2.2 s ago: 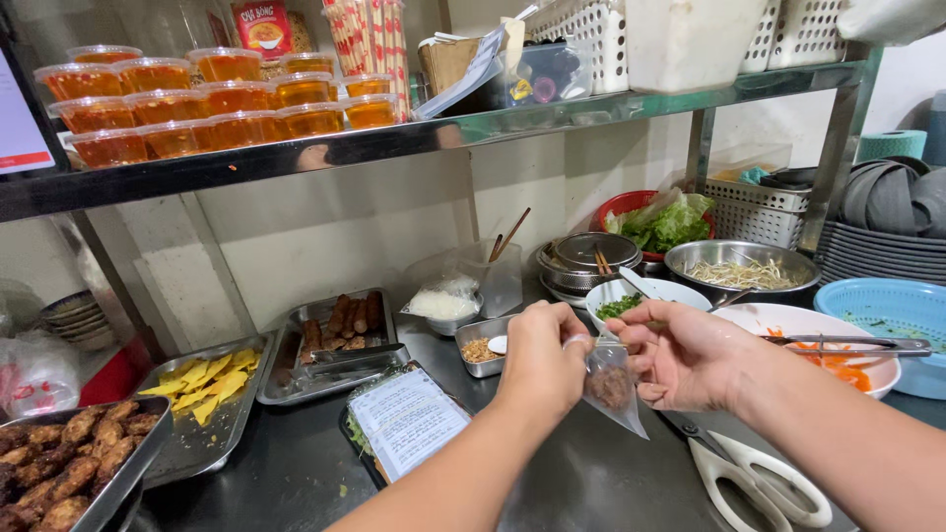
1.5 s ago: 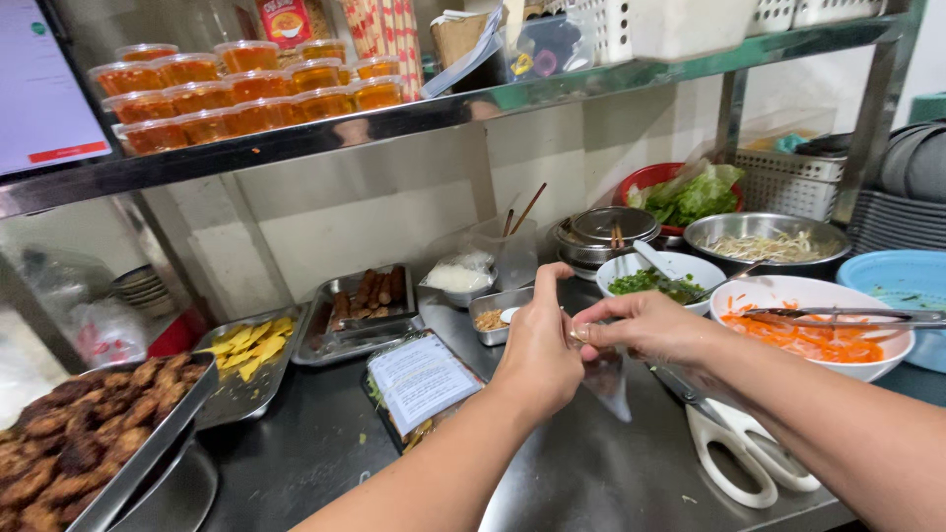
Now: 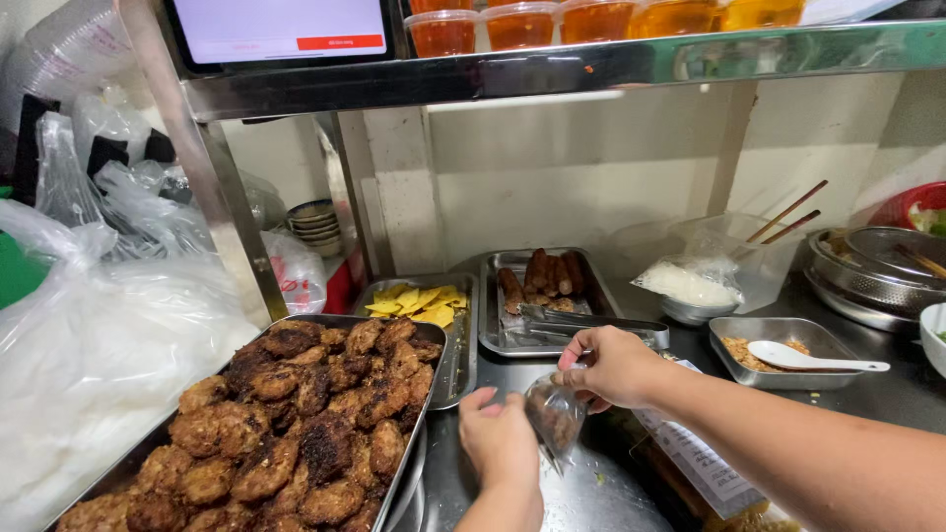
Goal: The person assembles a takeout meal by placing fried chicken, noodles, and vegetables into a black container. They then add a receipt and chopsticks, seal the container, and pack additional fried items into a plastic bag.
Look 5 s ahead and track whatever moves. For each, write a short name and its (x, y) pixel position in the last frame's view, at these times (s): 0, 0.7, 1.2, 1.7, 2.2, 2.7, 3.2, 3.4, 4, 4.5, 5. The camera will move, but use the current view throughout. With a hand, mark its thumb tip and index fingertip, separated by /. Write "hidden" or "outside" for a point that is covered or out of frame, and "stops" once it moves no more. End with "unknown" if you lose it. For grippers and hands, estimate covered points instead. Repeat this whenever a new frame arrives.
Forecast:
small clear bag with a fried patty: (554, 417) (593, 409) stops
clear plastic bag for the sausage: hidden hidden hidden outside outside (790, 339) (602, 349) (574, 368) (551, 342) (528, 343) (527, 333)
metal tongs: (591, 324) (591, 324) (591, 324) (591, 324) (591, 324) (591, 324) (591, 324) (591, 324) (591, 324) (558, 272) (537, 272)
left hand: (516, 397)/(489, 393) (895, 229)/(885, 199) outside outside outside (732, 283)/(755, 349) (578, 332)/(557, 353) (553, 345)/(541, 354) (494, 375)/(502, 353) (479, 377)/(482, 357) (479, 370)/(480, 355)
right hand: (558, 381)/(570, 376) (876, 256)/(869, 271) outside outside outside (844, 243)/(852, 289) (675, 276)/(690, 271) (646, 263)/(644, 279) (632, 273)/(631, 298) (584, 282)/(594, 299) (559, 283)/(574, 291)

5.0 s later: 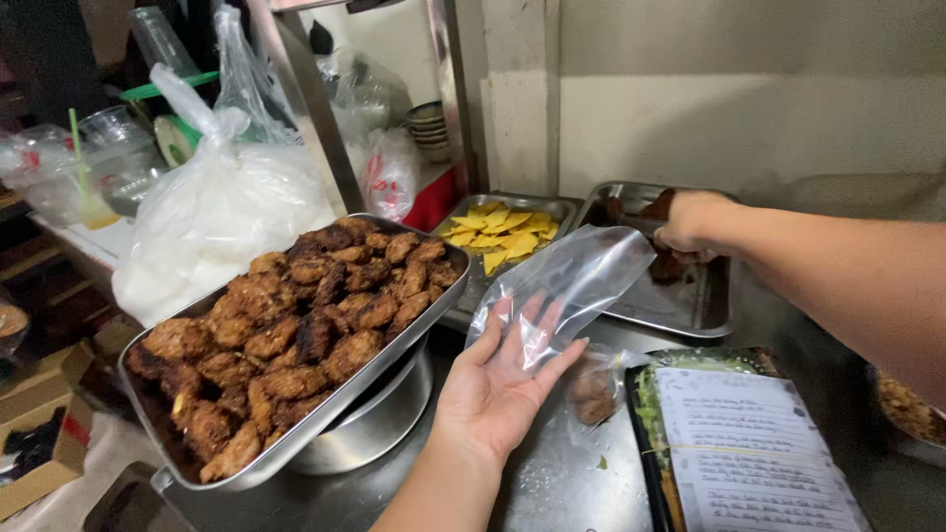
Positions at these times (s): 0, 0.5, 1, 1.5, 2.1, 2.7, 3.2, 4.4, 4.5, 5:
clear plastic bag for the sausage: (562, 290) (531, 306) (551, 320) (571, 343) (554, 357) (587, 301) (555, 297) (609, 336) (594, 361) (602, 401)
metal tongs: (633, 220) (881, 239) outside (919, 225) (684, 256) (702, 265) hidden (630, 282) stops
grilled sausage: hidden (653, 221) (678, 289) (643, 311) (552, 369) (573, 303) (557, 308) (571, 345) (572, 362) (590, 397)
left hand: (492, 316)/(506, 300) (473, 325)/(494, 308) (481, 332)/(508, 311) (507, 337)/(537, 320) (505, 361)/(534, 351) (508, 321)/(556, 301) (513, 312)/(543, 298) (595, 294)/(603, 299) (589, 285)/(599, 283) (535, 323)/(557, 337)
right hand: (656, 238)/(673, 252) outside outside outside (831, 252)/(800, 214) (685, 284)/(691, 251) (588, 278)/(613, 267) (692, 312)/(692, 311) (662, 299)/(665, 302) (668, 332)/(653, 328)

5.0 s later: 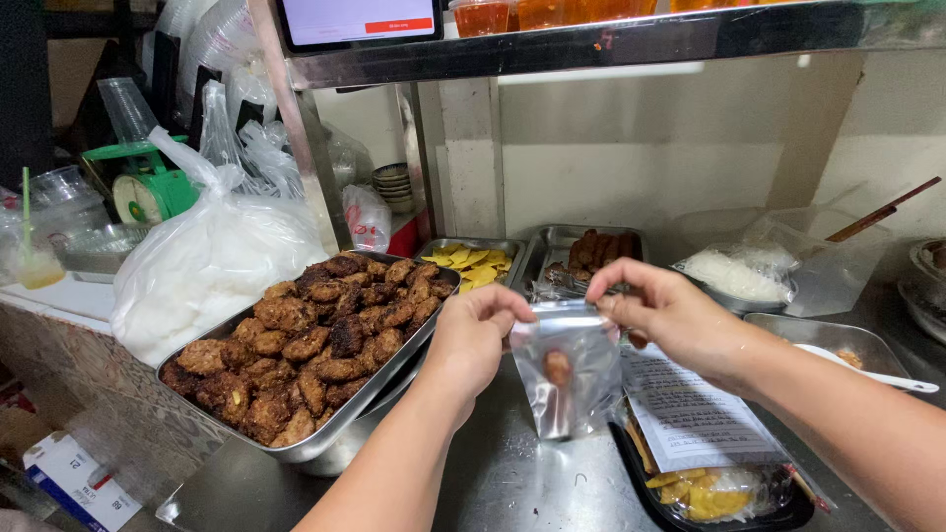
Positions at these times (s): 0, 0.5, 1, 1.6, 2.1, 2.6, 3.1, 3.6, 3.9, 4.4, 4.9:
clear plastic bag for the sausage: (566, 369) (567, 376) (566, 356) (584, 367) (592, 376) (610, 342) (646, 343) (734, 350) (892, 376) outside outside
grilled sausage: (557, 368) (565, 388) (570, 374) (593, 374) (592, 388) (615, 360) (653, 359) (737, 360) (895, 385) outside outside
left hand: (510, 317)/(528, 325) (531, 328)/(532, 328) (535, 288)/(541, 288) (564, 330)/(553, 325) (600, 295)/(600, 279) (595, 255)/(579, 241) (611, 277)/(609, 271) (711, 275)/(699, 279) (847, 286)/(841, 287) (918, 351)/(904, 351) outside
right hand: (605, 311)/(595, 311) (590, 330)/(587, 319) (610, 290)/(589, 282) (606, 312)/(602, 307) (591, 296)/(586, 294) (615, 277)/(609, 257) (642, 271)/(644, 249) (740, 266)/(759, 252) outside outside outside

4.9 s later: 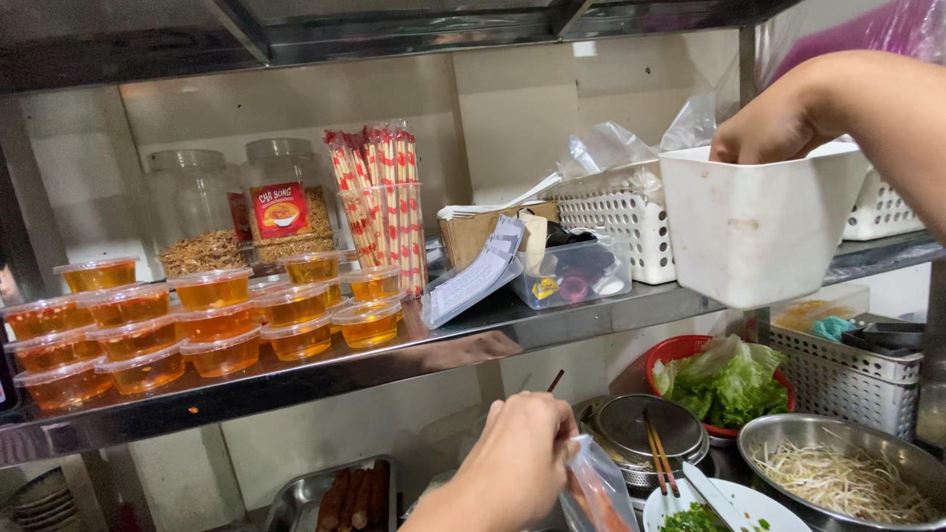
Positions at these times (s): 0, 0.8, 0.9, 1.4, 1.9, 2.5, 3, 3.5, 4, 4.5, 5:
clear plastic bag for the sausage: (597, 491) (632, 455) (638, 446) outside outside outside outside outside outside outside outside
grilled sausage: (600, 505) (644, 474) (653, 465) outside outside outside outside outside outside outside outside
yellow rubber band: hidden (708, 98) (654, 96) (565, 311) outside outside outside outside outside outside outside
left hand: (572, 448)/(565, 447) (589, 371)/(575, 359) (580, 350)/(565, 336) (455, 455)/(447, 433) (367, 516)/(362, 505) outside outside outside outside outside outside
right hand: (740, 213)/(726, 211) (725, 87)/(720, 97) (673, 87)/(663, 101) (438, 423)/(448, 441) outside (362, 498)/outside outside outside outside outside outside

